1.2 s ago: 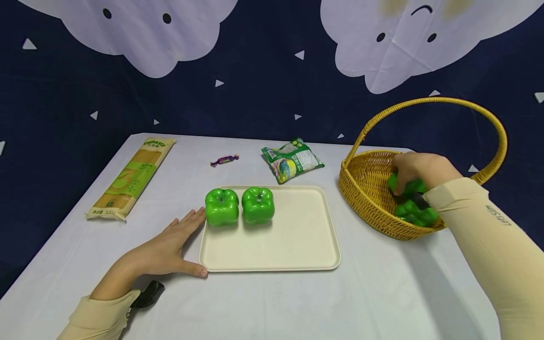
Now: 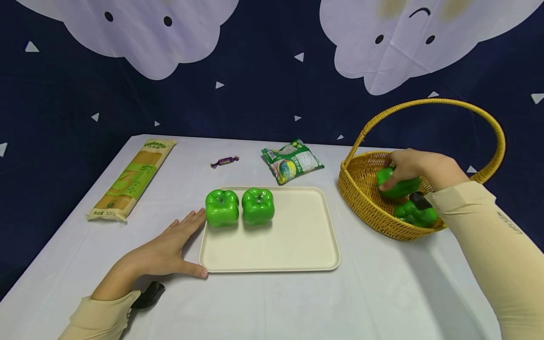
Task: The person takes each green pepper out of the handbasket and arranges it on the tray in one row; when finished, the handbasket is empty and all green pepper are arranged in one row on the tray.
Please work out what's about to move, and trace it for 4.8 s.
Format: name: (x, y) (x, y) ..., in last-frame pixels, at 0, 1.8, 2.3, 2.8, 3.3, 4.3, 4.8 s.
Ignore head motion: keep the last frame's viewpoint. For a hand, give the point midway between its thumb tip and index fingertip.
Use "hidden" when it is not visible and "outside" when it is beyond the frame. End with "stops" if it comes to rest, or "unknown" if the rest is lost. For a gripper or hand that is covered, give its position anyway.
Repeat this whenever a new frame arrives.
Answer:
green bell pepper: (397, 183) (378, 174) (363, 174) (353, 177) (345, 182) (323, 195) (315, 200)
right hand: (385, 178) (372, 169) (364, 171) (357, 173) (346, 178) (325, 193) (318, 197)

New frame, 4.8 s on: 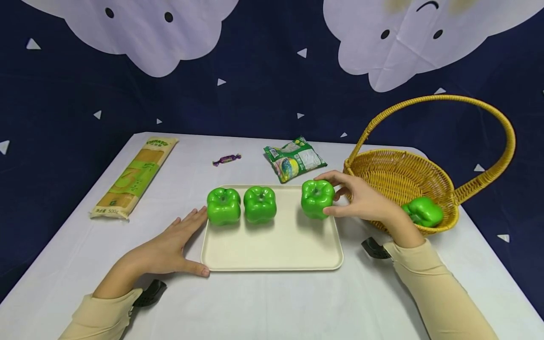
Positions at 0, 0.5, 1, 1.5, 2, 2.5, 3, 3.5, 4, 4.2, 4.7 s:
green bell pepper: (318, 199) (310, 201) (303, 203) (299, 204) (296, 204) stops
right hand: (320, 196) (314, 198) (308, 201) (305, 201) (303, 201) (300, 201) (298, 199) (299, 199) (310, 199) (320, 199) (354, 187)

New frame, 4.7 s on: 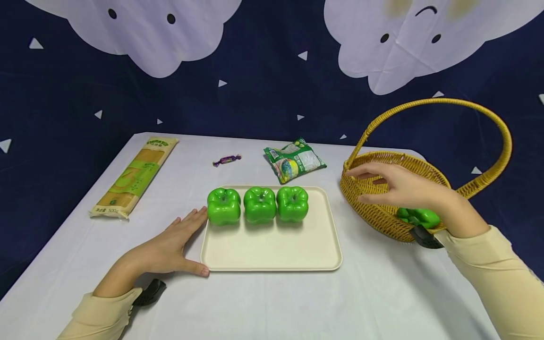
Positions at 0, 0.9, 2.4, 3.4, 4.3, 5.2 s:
green bell pepper: (420, 216) (420, 216) (419, 213) (416, 213) (411, 210) (408, 207)
right hand: (354, 188) (391, 190) (402, 205) (412, 209) (410, 210) (406, 208)

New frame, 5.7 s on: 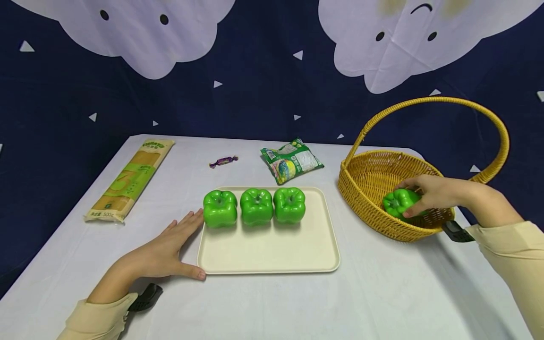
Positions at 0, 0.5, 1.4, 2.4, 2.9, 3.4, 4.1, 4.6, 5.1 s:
green bell pepper: (403, 205) (397, 202) (387, 188) (376, 177) (369, 175) (360, 177) (347, 184) (340, 189) (332, 194)
right hand: (401, 203) (393, 200) (388, 186) (381, 177) (371, 177) (363, 178) (349, 184) (347, 189) (339, 196)

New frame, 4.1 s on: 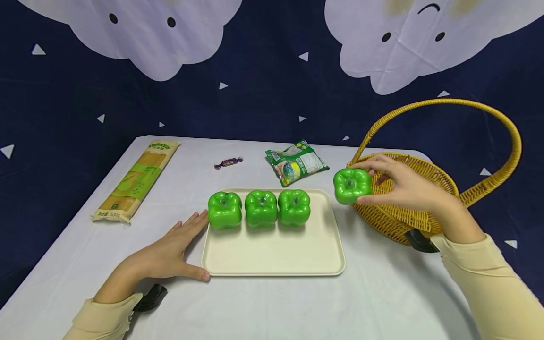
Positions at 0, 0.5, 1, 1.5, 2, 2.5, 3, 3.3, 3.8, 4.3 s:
green bell pepper: (353, 186) (345, 191) (337, 196) (331, 201) (329, 203) (327, 203) (328, 205) (327, 206) (327, 205) hidden
right hand: (354, 186) (352, 191) (345, 198) (339, 201) (337, 202) (336, 202) stops

